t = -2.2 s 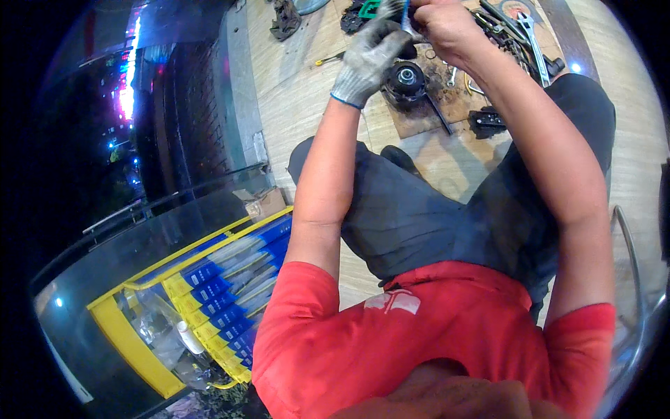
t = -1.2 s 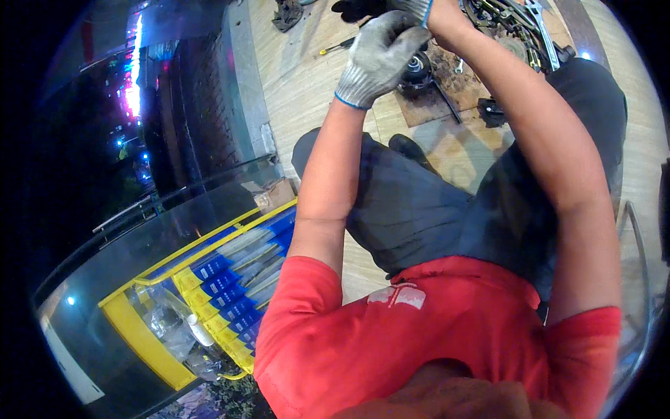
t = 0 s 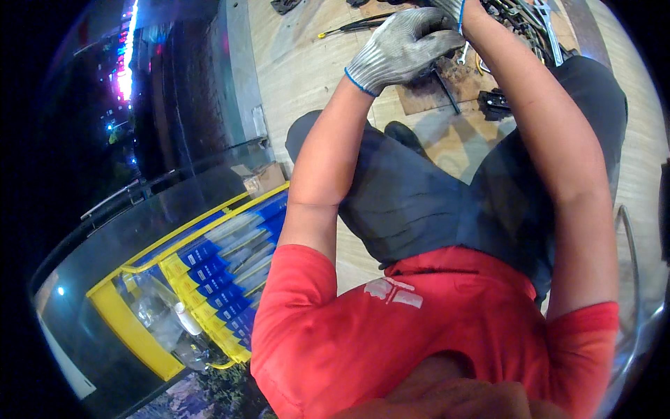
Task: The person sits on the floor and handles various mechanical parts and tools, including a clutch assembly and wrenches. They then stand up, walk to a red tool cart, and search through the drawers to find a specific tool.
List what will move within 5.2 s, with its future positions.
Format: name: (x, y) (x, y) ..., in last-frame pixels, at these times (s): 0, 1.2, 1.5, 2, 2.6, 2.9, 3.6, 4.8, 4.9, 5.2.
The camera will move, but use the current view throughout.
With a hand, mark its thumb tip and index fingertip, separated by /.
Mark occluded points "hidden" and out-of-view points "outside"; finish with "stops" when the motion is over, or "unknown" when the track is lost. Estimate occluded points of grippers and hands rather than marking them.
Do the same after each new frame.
left hand: (460, 40)/(456, 31) (386, 12)/outside (390, 7)/outside (421, 0)/(430, 12) (454, 23)/(448, 26) (469, 29)/(455, 28) (446, 17)/(437, 20) (459, 15)/(464, 16) (471, 26)/(472, 27) (491, 46)/(477, 36)

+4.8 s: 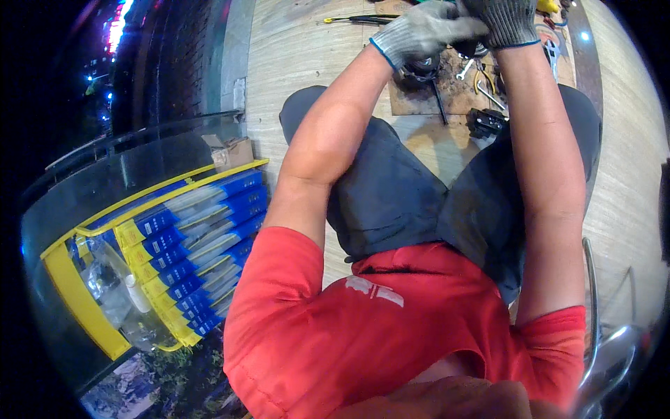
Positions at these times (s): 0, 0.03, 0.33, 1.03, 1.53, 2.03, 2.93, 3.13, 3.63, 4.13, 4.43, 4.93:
left hand: (491, 36)/(490, 38) (498, 50)/(493, 50) (511, 71)/(496, 59) (491, 33)/(486, 37) (503, 60)/(486, 60) (489, 40)/(487, 27) outside outside (376, 27)/(364, 23) (424, 12)/(406, 4) (448, 33)/(434, 25) (460, 67)/(450, 57)

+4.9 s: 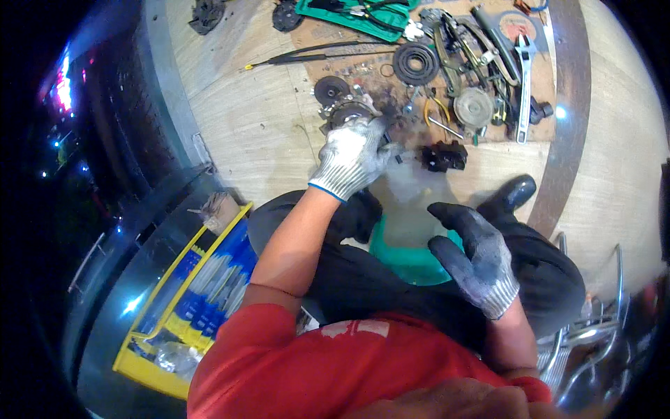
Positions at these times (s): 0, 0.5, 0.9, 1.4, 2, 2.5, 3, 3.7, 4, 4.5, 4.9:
left hand: (397, 149)/(385, 128) (446, 245)/(430, 224) (407, 328)/(336, 267) (628, 280)/(597, 237) unknown
right hand: (435, 245)/(442, 215) (509, 262)/(497, 256) (585, 386)/(575, 385) (568, 387)/(559, 387) unknown

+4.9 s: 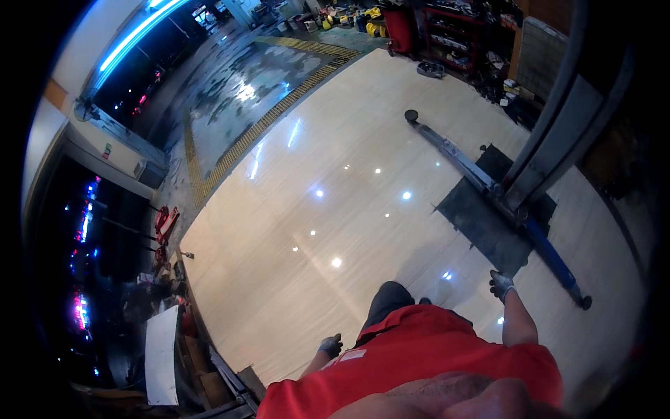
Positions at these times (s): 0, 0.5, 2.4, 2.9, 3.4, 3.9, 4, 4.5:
left hand: (342, 331)/(343, 337) (317, 220)/(320, 228) (341, 77)/(337, 81) (415, 38)/(416, 43) (432, 55)/(434, 60) (428, 60)/(432, 66) (433, 59)/(436, 65) (449, 53)/(451, 57)
right hand: (493, 272)/(492, 277) (477, 224)/(477, 230) (443, 104)/(445, 110) (449, 47)/(453, 53) (447, 61)/(446, 65) (417, 74)/(414, 76) (419, 74)/(416, 76) (448, 60)/(446, 61)

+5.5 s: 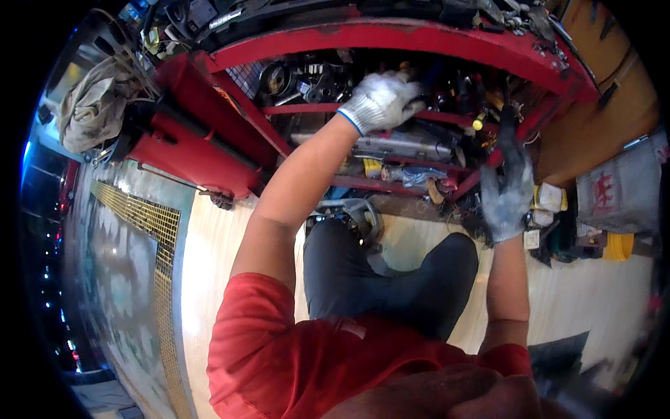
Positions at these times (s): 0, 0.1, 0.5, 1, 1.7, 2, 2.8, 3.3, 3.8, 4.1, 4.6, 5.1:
blue-handled screwdriver: (431, 75) (431, 75) (436, 83) (442, 95) (460, 85) (460, 85) hidden hidden hidden hidden hidden hidden
screwdriver with yellow end cap: (479, 122) (479, 122) (479, 122) (479, 122) (479, 122) (479, 122) (479, 122) (479, 122) (480, 125) (511, 129) (478, 97) hidden
left hand: (420, 108)/(425, 88) (416, 104)/(423, 86) (419, 105)/(419, 85) (421, 112)/(410, 90) (410, 101)/(403, 80) (400, 82)/(397, 68) (411, 92)/(406, 71) (398, 100)/(392, 78) (407, 94)/(402, 74) (409, 94)/(404, 79) (395, 85)/(395, 75) (406, 90)/(400, 76)
right hand: (489, 163)/(507, 138) (489, 151)/(506, 125) (443, 87)/(426, 67) (457, 92)/(429, 70) (440, 120)/(439, 97) (494, 120)/(502, 101) (489, 92)/(499, 79) (397, 84)/(402, 74) (468, 127)/(483, 110) (504, 131)/(513, 123) (472, 101)/(479, 87) (484, 83)/(486, 76)

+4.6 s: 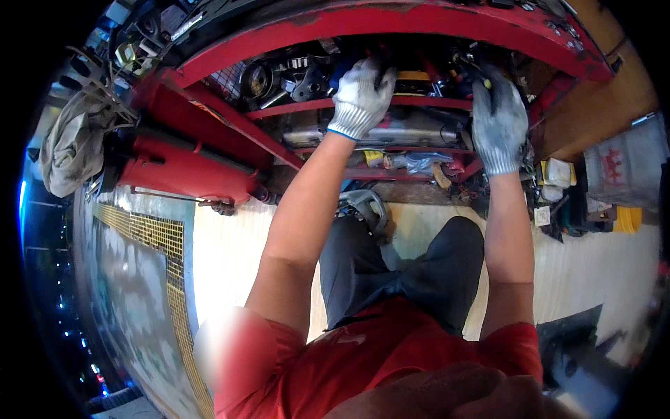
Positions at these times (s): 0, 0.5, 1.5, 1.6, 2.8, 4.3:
yellow utility knife: (412, 75) (412, 75) (391, 77) (391, 77) hidden (501, 96)
left hand: (389, 71)/(387, 60) (402, 77)/(393, 61) (388, 62)/(382, 50) stops
right hand: (478, 85)/(484, 69) (488, 63)/(489, 55) (409, 82)/(412, 74) (413, 82)/(413, 72) (482, 84)/(487, 69) (490, 74)/(495, 55)

